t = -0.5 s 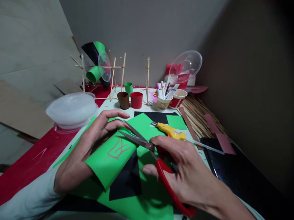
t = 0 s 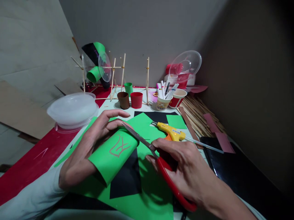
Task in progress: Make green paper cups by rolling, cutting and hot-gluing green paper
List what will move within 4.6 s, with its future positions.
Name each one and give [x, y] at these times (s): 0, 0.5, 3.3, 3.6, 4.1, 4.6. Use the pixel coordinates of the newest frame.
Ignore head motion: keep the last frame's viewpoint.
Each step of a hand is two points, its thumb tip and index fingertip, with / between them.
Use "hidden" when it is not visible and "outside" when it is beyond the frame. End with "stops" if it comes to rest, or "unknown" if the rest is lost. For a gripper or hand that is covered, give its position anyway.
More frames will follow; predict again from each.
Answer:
green paper cup with red markings: [113, 155] hidden [121, 147] [122, 146] [121, 144] [118, 142]
red-handled scissors: [160, 161] [172, 141] [162, 153] stops
right hand: [148, 157]/[156, 163] [149, 143]/[158, 142] [144, 150]/[153, 148] [145, 148]/[154, 151] [155, 149]/[156, 154] [160, 149]/[158, 154]

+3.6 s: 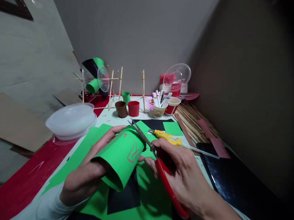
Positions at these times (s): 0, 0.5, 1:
left hand: [108, 158]/[117, 127] [106, 154]/[124, 126] [103, 156]/[125, 123]
right hand: [142, 157]/[151, 160] [152, 158]/[152, 163] [157, 157]/[155, 163]

